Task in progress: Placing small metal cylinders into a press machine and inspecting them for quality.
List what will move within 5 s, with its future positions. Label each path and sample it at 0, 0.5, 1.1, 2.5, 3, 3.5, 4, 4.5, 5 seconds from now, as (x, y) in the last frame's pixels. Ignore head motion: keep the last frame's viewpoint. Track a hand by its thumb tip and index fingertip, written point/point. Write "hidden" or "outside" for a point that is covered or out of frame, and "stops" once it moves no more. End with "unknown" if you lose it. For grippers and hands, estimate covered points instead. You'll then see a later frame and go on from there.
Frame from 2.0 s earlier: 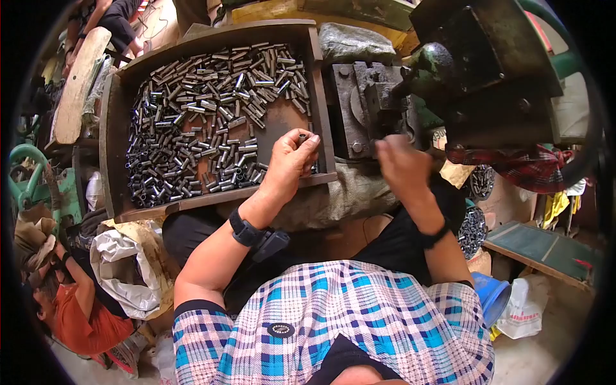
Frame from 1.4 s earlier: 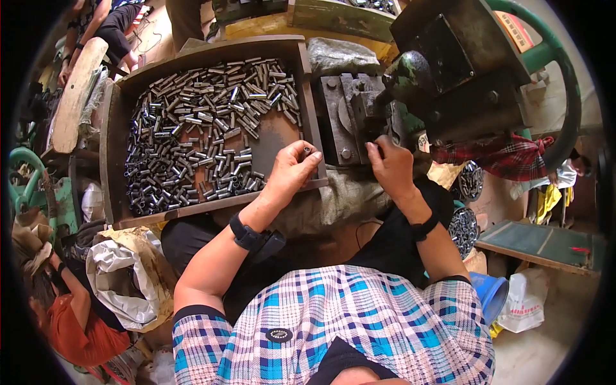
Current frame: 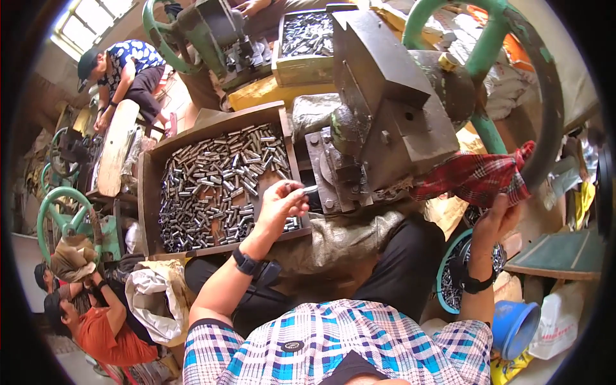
green press handwheel: (476, 82) (480, 71) (518, 74) hidden hidden hidden (526, 116) (484, 99) (484, 99)
red plaid cloth: (481, 178) (513, 178) (525, 137) hidden (511, 138) (525, 159) (532, 173) (452, 188) (452, 188)
small metal cylinder: (309, 190) (325, 160) (331, 164) hidden hidden hidden hidden hidden hidden
small metal cylinder: hidden (306, 159) (312, 162) (328, 165) (330, 165) (332, 164) (329, 164) hidden hidden
left hand: (300, 190)/(301, 187) (319, 161)/(318, 159) (326, 165)/(327, 164) (323, 168)/(329, 162) (324, 162)/(328, 161) (328, 164)/(331, 161) (323, 168)/(323, 165) (288, 219)/(286, 209) (285, 215)/(279, 210)
right hand: (499, 187)/(516, 173) (520, 172)/(533, 156) (533, 65)/(523, 47) unknown

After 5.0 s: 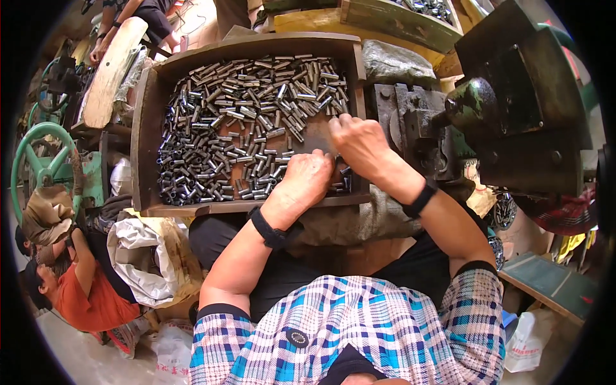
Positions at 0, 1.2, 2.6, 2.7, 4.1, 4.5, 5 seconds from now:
small metal cylinder: hidden (348, 150) (348, 175) (345, 178) (338, 164) stops
left hand: (329, 171)/(323, 165) (334, 150)/(338, 147) (350, 185)/(353, 167) (349, 188)/(354, 167) (297, 156)/(290, 153) (320, 167)/(314, 167) (320, 157)/(326, 155)
right hand: (345, 138)/(344, 131) (366, 145)/(362, 146) (357, 170)/(355, 174) (355, 171)/(354, 176) (341, 162)/(342, 160) (341, 165)/(344, 165) (349, 163)/(346, 164)

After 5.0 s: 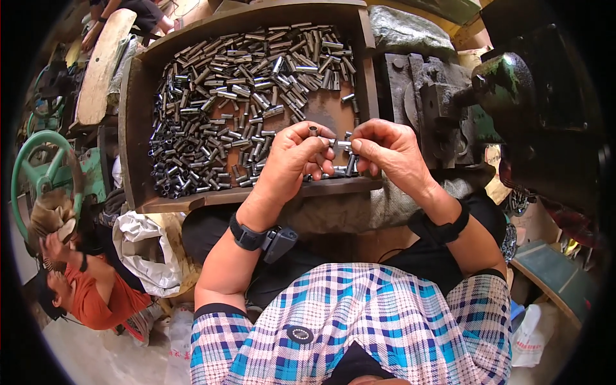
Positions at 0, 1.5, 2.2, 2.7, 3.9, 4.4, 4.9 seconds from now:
small metal cylinder: (342, 144) (347, 143) (351, 149) (352, 154) (330, 177) (339, 179) (425, 114)
small metal cylinder: (313, 131) (320, 140) (321, 147) (325, 147) (326, 132) (337, 135) (313, 122)
left hand: (324, 139)/(331, 135) (333, 144)/(340, 136) (339, 150)/(343, 140) (340, 152)/(348, 145) (344, 130)/(347, 140) (349, 137)/(349, 140) (328, 119)/(333, 127)
right hand: (358, 145)/(355, 145) (365, 140)/(365, 134) (367, 146)/(366, 140) (364, 152)/(364, 145) (341, 177)/(338, 187) (344, 171)/(344, 184) (448, 113)/(441, 117)

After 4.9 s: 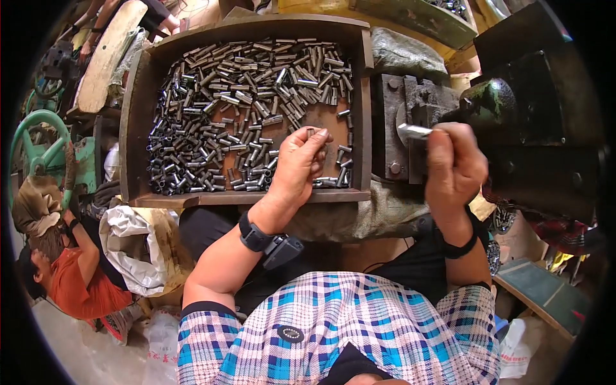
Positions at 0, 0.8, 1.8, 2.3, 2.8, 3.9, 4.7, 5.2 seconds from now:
green press handwheel: hidden hidden (573, 137) (594, 168) hidden hidden hidden hidden
red plaid cloth: (560, 233) (560, 233) (536, 208) (572, 224) hidden hidden hidden (555, 231)
small metal cylinder: (415, 131) (351, 151) (394, 128) (406, 118) (414, 122) hidden hidden hidden
small metal cylinder: (310, 133) hidden (373, 116) (383, 105) (397, 110) (409, 123) hidden hidden
left hand: (324, 132)/(329, 139) (345, 150)/(347, 147) (386, 128)/(384, 125) (397, 114)/(396, 113) (411, 121)/(410, 118) (409, 124)/(410, 119) (354, 124)/(353, 113) (345, 176)/(335, 160)
right hand: (436, 131)/(429, 134) (357, 145)/(353, 156) (551, 218)/(561, 212) unknown

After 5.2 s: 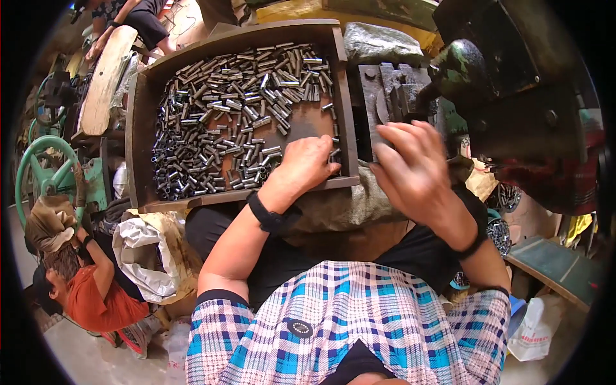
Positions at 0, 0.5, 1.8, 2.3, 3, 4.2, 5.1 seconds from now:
left hand: (336, 166)/(325, 152) (310, 160)/(307, 149) (329, 139)/(325, 137) (324, 135)/(321, 132) (329, 140)/(325, 137) (309, 133)/(314, 130) (317, 139)/(320, 134)
right hand: (386, 164)/(385, 150) (320, 104)/(318, 101) (335, 127)/(338, 132) (336, 133)/(334, 137) (349, 127)/(343, 131) (337, 140)/(339, 131) (343, 126)/(338, 141)

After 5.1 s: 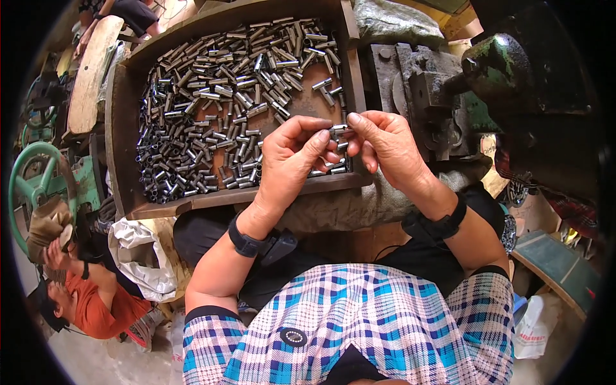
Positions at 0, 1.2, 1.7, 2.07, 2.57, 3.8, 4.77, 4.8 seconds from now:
small metal cylinder: (340, 131) (323, 168) (329, 155) (325, 158) hidden (325, 142) (332, 141) (332, 140)
small metal cylinder: hidden hidden hidden hidden (258, 123) hidden (292, 126) (292, 126)
left hand: (324, 133)/(327, 125) (317, 166)/(315, 159) (320, 154)/(321, 148) (331, 173)/(330, 158) (265, 131)/(269, 122) (283, 146)/(272, 141) (301, 132)/(307, 130) (300, 132)/(307, 130)
right hand: (355, 116)/(348, 134) (332, 154)/(341, 174) (338, 145)/(342, 161) (330, 160)/(336, 175) (335, 107)/(330, 96) (335, 150)/(338, 139) (346, 138)/(339, 133) (347, 136)/(341, 132)

